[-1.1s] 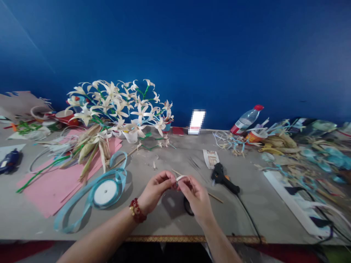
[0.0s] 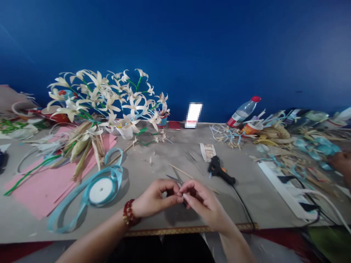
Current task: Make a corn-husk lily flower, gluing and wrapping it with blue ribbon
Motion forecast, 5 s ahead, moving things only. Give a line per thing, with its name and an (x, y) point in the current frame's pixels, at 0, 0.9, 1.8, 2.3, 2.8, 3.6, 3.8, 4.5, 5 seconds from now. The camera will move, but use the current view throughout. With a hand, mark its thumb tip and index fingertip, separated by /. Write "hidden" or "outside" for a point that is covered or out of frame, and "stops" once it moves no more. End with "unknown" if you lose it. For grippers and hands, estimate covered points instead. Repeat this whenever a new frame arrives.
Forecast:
small pale corn-husk strip: (180, 194) (178, 187) (187, 191) (187, 193) (188, 194) (185, 207) (186, 207) (186, 202) (186, 200)
black-handled scissors: (180, 183) (193, 191) (195, 216) (193, 215) (195, 218) (197, 223) (198, 224) (198, 223) (197, 221)
left hand: (185, 200)/(180, 203) (179, 193)/(175, 194) (187, 198)/(184, 201) (189, 200)/(186, 202) (190, 199)/(185, 202) (189, 208)/(183, 210) (189, 207)/(184, 209) (187, 201)/(182, 204) (186, 200)/(181, 204)
right hand: (185, 194)/(181, 192) (197, 197)/(198, 195) (196, 227)/(194, 224) (193, 224)/(193, 223) unknown

